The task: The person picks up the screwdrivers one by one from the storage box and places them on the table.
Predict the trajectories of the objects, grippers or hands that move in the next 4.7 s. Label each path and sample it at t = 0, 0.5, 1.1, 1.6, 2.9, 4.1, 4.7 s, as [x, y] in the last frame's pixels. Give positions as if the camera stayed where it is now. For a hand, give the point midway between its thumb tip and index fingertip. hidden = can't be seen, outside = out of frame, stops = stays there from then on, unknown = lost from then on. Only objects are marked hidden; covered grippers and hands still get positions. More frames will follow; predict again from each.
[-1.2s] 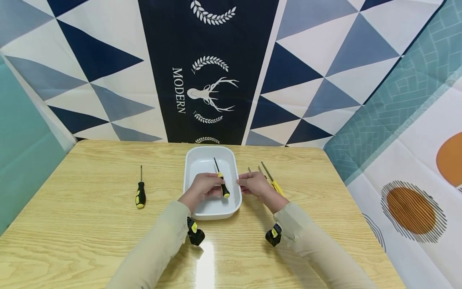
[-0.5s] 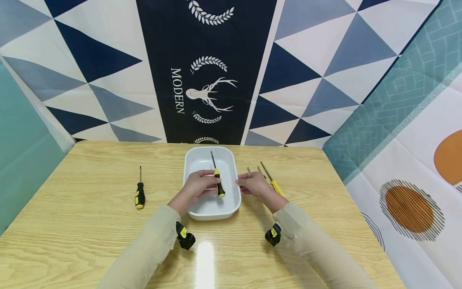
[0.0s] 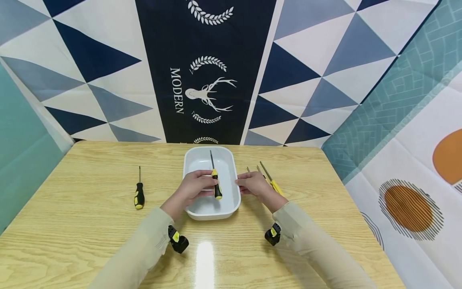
black and yellow screwdriver: [215, 177] [210, 179] [201, 177] [196, 177] [163, 179] [158, 181] [154, 180]
left hand: [223, 177] [218, 178] [208, 177] [202, 176] [170, 177] [166, 180] [160, 177]

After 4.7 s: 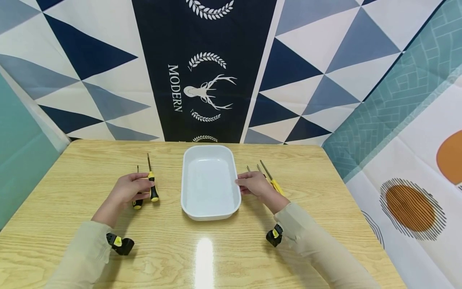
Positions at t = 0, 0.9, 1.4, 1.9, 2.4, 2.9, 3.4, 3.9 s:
black and yellow screwdriver: [152, 180] [135, 180] [126, 181] [121, 183] [120, 185] [122, 188] stops
left hand: [159, 177] [142, 179] [134, 180] [129, 182] [128, 185] [129, 187] stops

